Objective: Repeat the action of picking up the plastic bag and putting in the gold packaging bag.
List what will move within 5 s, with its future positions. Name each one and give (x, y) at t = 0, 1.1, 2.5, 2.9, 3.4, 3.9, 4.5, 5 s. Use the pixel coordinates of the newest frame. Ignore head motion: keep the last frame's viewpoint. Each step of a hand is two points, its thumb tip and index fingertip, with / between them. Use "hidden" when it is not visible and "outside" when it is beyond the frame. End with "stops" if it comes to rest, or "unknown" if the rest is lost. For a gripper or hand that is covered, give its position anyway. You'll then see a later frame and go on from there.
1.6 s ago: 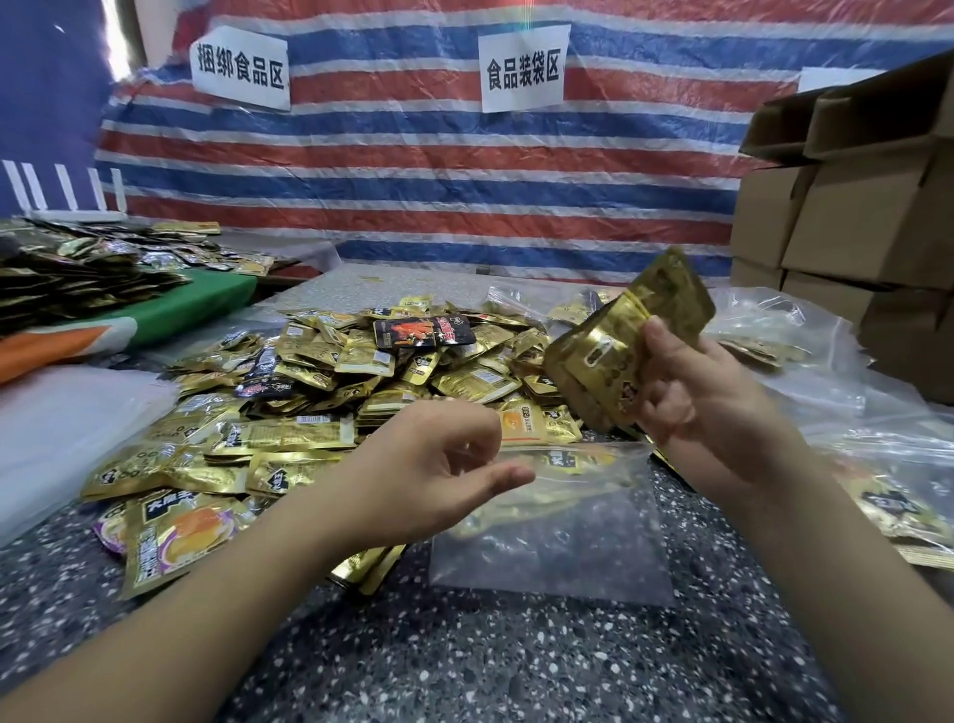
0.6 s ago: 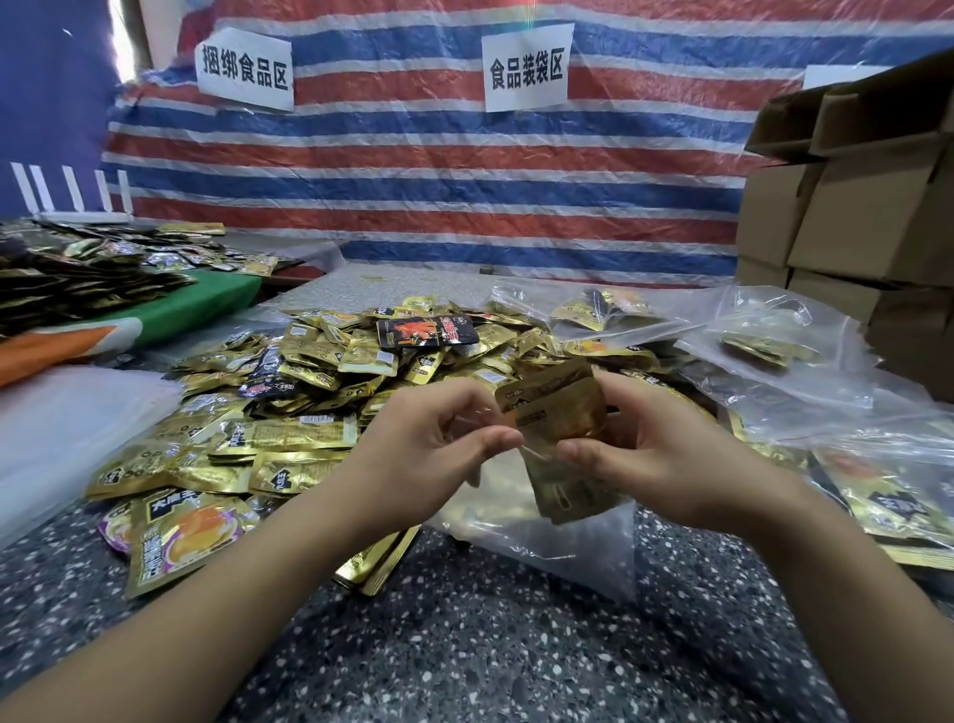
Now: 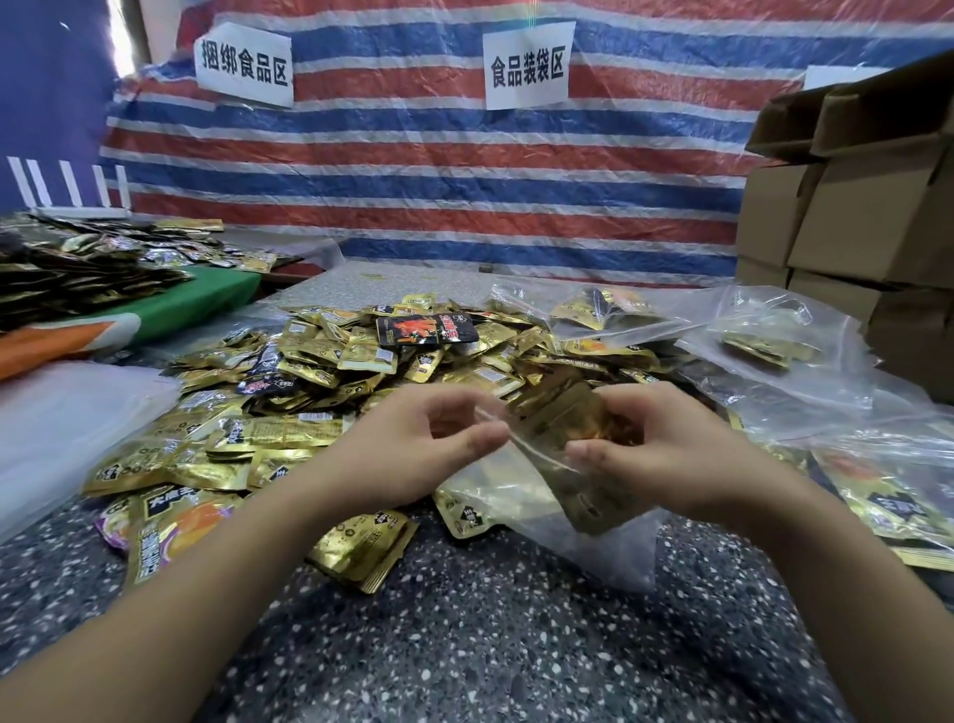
clear zip plastic bag: (555, 507) (520, 454) (496, 454) (474, 453) (470, 456) (460, 467) (447, 473) (449, 489)
bundle of gold snack packets: (578, 455) (514, 485) (493, 542) (477, 549) (474, 551) (458, 569) (435, 573) (435, 575)
gold packet bundle with orange picture: (586, 457) (586, 457) (586, 457) (571, 464) (565, 471) (530, 483) (525, 428) (520, 374)
left hand: (510, 428)/(518, 418) (479, 383)/(496, 402) (452, 368)/(464, 383) (424, 357)/(434, 373) (427, 356)/(438, 374) (425, 353)/(438, 374) (431, 359)/(441, 371) (462, 379)/(478, 385)
right hand: (564, 449)/(559, 448) (562, 419)/(566, 439) (622, 330)/(589, 347) (548, 455)/(581, 442) (538, 503)/(550, 456) (502, 517)/(489, 452) (498, 489)/(457, 444) (503, 423)/(506, 407)

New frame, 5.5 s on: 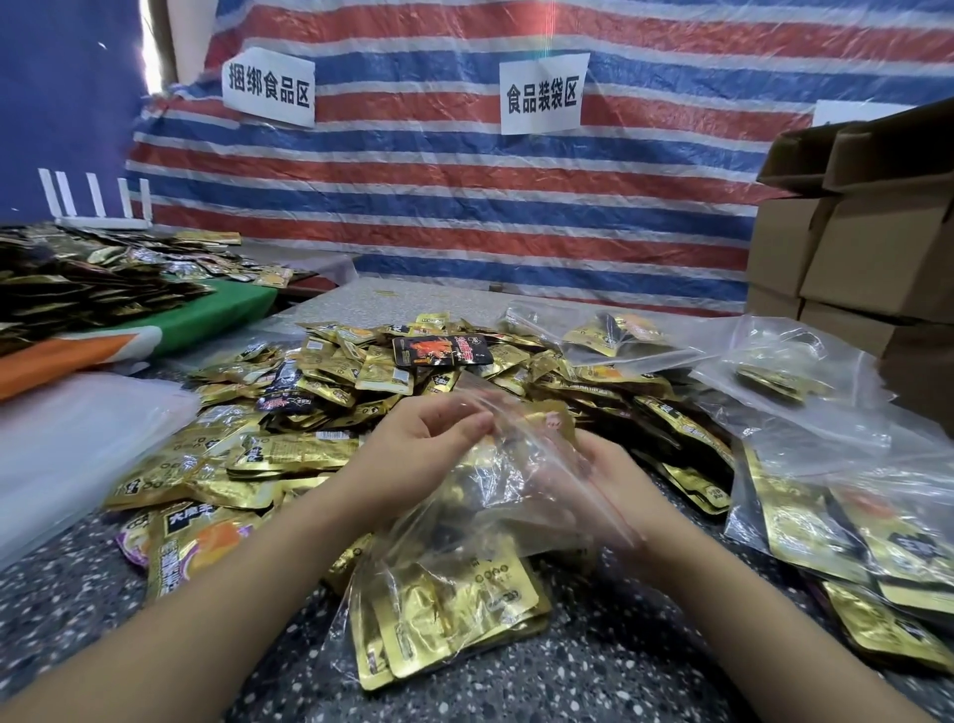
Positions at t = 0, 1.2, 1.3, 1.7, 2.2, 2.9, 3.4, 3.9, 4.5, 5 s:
clear zip plastic bag: (470, 529) (465, 522) (465, 523) (464, 529) (464, 519) (456, 536) (472, 539) (491, 485) (525, 446) (522, 464)
bundle of gold snack packets: (449, 610) (449, 610) (451, 611) (450, 614) (450, 609) (451, 610) (452, 608) (462, 585) (506, 547) (503, 557)
gold packet bundle with orange picture: (537, 440) (631, 357) (629, 360) (591, 379) (604, 380) (546, 451) (554, 487) (511, 496) (534, 444) (530, 461)
left hand: (486, 419)/(504, 429) (492, 413)/(490, 426) (493, 414)/(495, 429) (494, 411)/(492, 428) (473, 388)/(483, 421) (483, 388)/(503, 428) (502, 400)/(534, 429) (475, 328)/(510, 370) (503, 275)/(524, 316) (489, 328)/(499, 341)
right hand: (507, 499)/(516, 466) (647, 339)/(612, 324) (641, 343)/(611, 329) (596, 368)/(581, 358) (607, 362)/(600, 357) (536, 449)/(526, 433) (541, 487)/(540, 494) (553, 380)/(562, 432) (581, 320)/(593, 304) (503, 331)/(513, 342)

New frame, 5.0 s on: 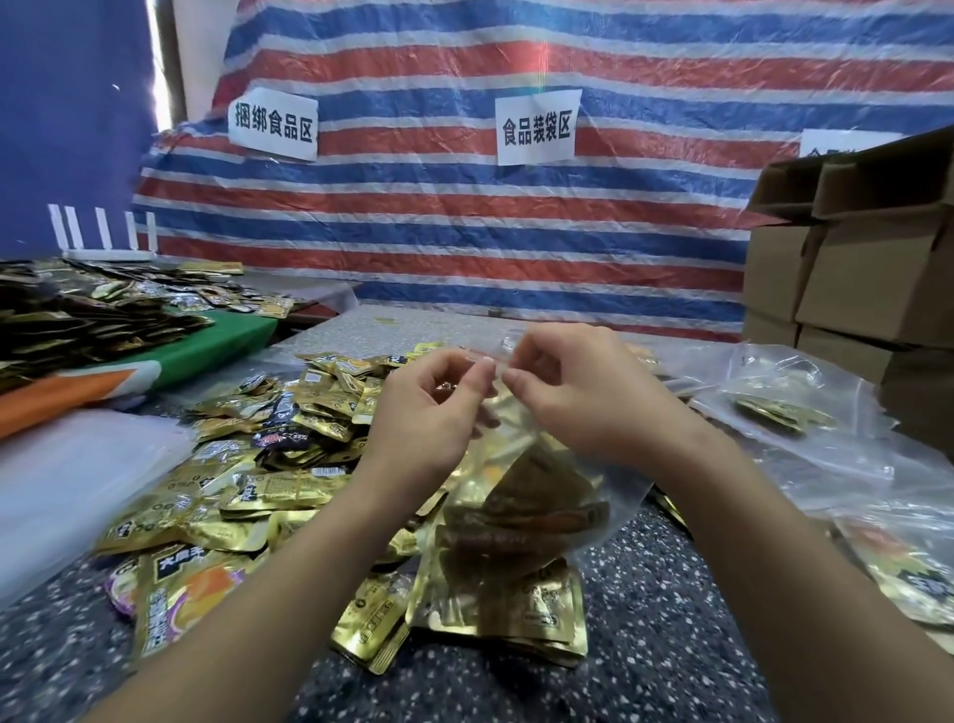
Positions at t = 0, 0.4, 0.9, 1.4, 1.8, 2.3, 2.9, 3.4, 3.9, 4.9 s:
clear zip plastic bag: (519, 504) (520, 508) (520, 511) (522, 506) (516, 504) (510, 504) (499, 493) (501, 498) (500, 496) (496, 515)
gold packet bundle with orange picture: (525, 507) (527, 508) (528, 509) (528, 512) (523, 514) (514, 517) (499, 508) (494, 508) (493, 507) (484, 515)
left hand: (484, 365)/(494, 378) (480, 367)/(494, 377) (480, 369)/(495, 379) (486, 365)/(499, 373) (477, 357)/(494, 366) (465, 351)/(481, 365) (431, 340)/(450, 352) (431, 346)/(449, 357) (430, 344)/(447, 355) (459, 383)/(471, 379)
right hand: (498, 369)/(508, 379) (491, 373)/(497, 385) (493, 370)/(499, 387) (499, 368)/(507, 384) (500, 365)/(498, 380) (493, 362)/(503, 381) (557, 380)/(573, 399) (594, 399)/(599, 419) (603, 410)/(617, 428) (567, 424)/(567, 444)

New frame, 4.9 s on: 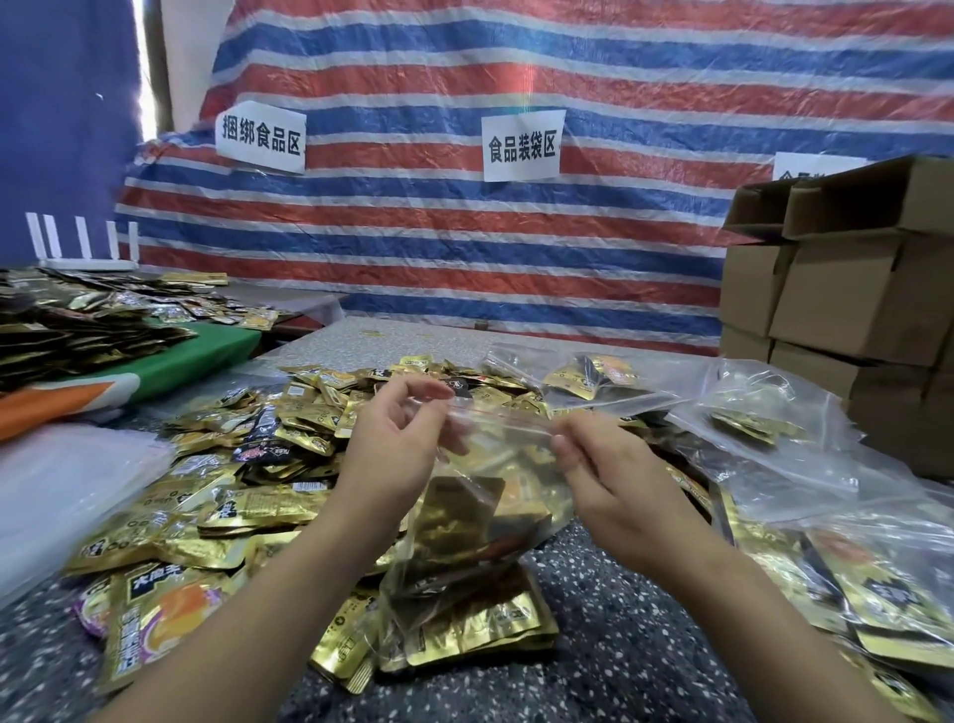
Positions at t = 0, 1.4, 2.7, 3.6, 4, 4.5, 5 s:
clear zip plastic bag: (477, 529) (606, 365) (612, 340) stops
gold packet bundle with orange picture: (465, 529) (574, 377) (613, 352) stops
clear zip plastic bag: hidden hidden hidden (135, 449) (161, 387) (394, 448) (437, 438)
left hand: (441, 398)/(454, 394) (437, 396)/(458, 405) (422, 370)/(441, 456) (136, 450)/(121, 469) (154, 392)/(154, 405) (509, 481)/(531, 460) (496, 477)/(521, 445)
right hand: (547, 438)/(547, 458) (592, 380)/(574, 391) (560, 416)/(565, 468) (502, 463)/(528, 508) (502, 461)/(526, 507) (530, 428)/(530, 490) (514, 425)/(506, 470)

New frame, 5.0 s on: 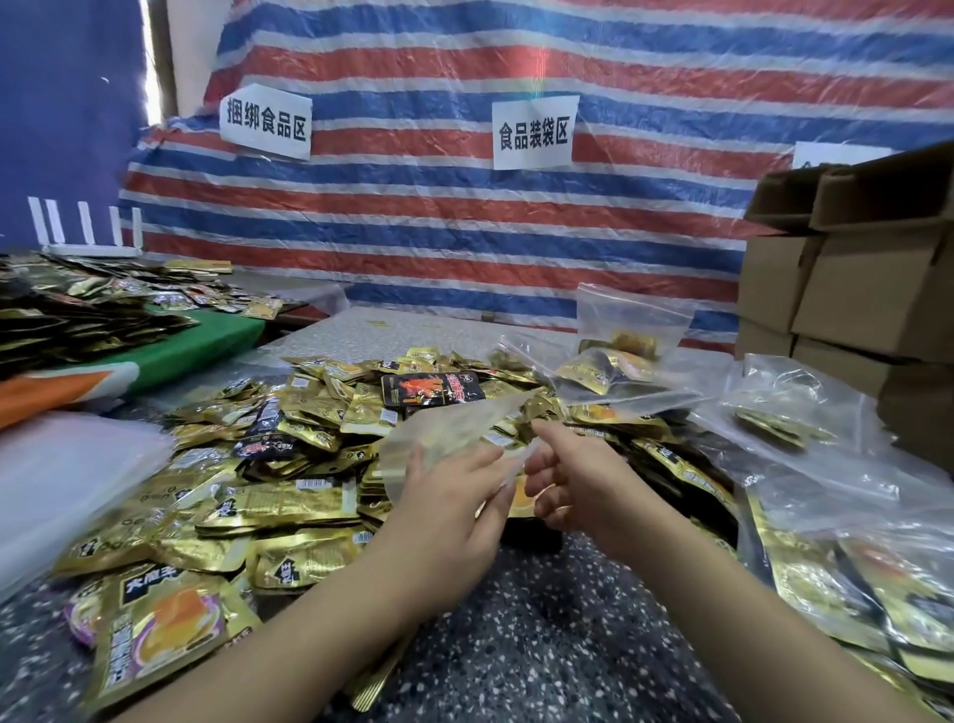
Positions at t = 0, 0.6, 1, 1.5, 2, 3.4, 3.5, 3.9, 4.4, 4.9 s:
clear zip plastic bag: (447, 435) (489, 492) (491, 487) (487, 489) (478, 481) (515, 477) (523, 475) (497, 488) (479, 509) (488, 511)
black and red snack packet: (432, 389) (432, 389) (432, 389) (432, 389) (432, 389) (432, 389) (432, 389) (432, 389) (415, 388) (427, 347)
left hand: (511, 479)/(537, 444) (532, 527)/(524, 531) (528, 510)/(499, 530) (538, 511)/(505, 517) (538, 536)/(504, 545) (514, 507)/(477, 524) (487, 453)/(453, 490) (439, 407)/(404, 472) (441, 426)/(404, 487) (435, 446)/(411, 489)
right hand: (529, 423)/(520, 471) (530, 493)/(529, 523) (522, 502)/(521, 515) (506, 500)/(508, 514) (509, 507)/(502, 526) (572, 463)/(580, 498) (606, 432)/(586, 486) (610, 407)/(604, 434) (450, 403)/(420, 360) (447, 361)/(439, 362)

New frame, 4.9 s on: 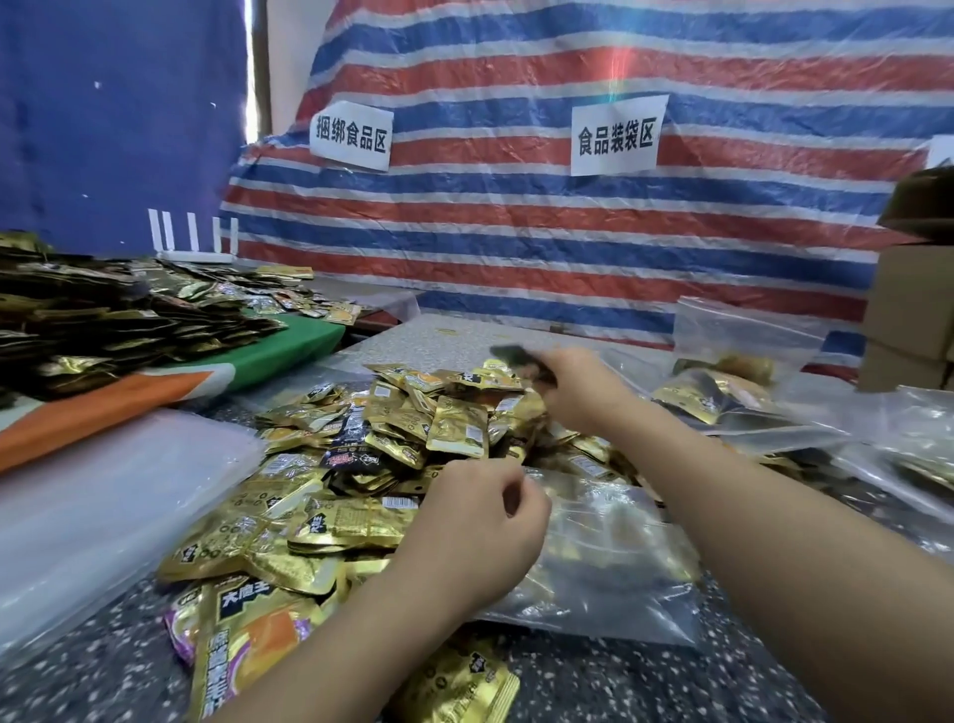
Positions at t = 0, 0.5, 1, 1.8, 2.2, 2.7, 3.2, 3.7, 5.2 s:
clear zip plastic bag: (599, 559) (634, 531) (629, 527) (623, 505) (642, 562) (613, 539) (625, 592) (641, 607) (592, 620)
black and red snack packet: (519, 362) (733, 332) (692, 405) (677, 451) (651, 565) (657, 678) (617, 711) (598, 697) (580, 686)
left hand: (535, 477)/(510, 523) (544, 463)/(532, 503) (538, 454)/(540, 488) (577, 443)/(586, 431) (584, 449)/(614, 475) (518, 374)/(560, 414) (560, 433)/(572, 482) (547, 433)/(557, 514) (531, 445)/(523, 522)
right hand: (536, 378)/(527, 379) (711, 333)/(677, 304) (667, 403)/(638, 354) (664, 465)/(629, 431) (625, 533)/(635, 537) (647, 358)/(660, 436) (616, 391)/(634, 470) (520, 349)/(530, 377) (450, 422)/(476, 426)

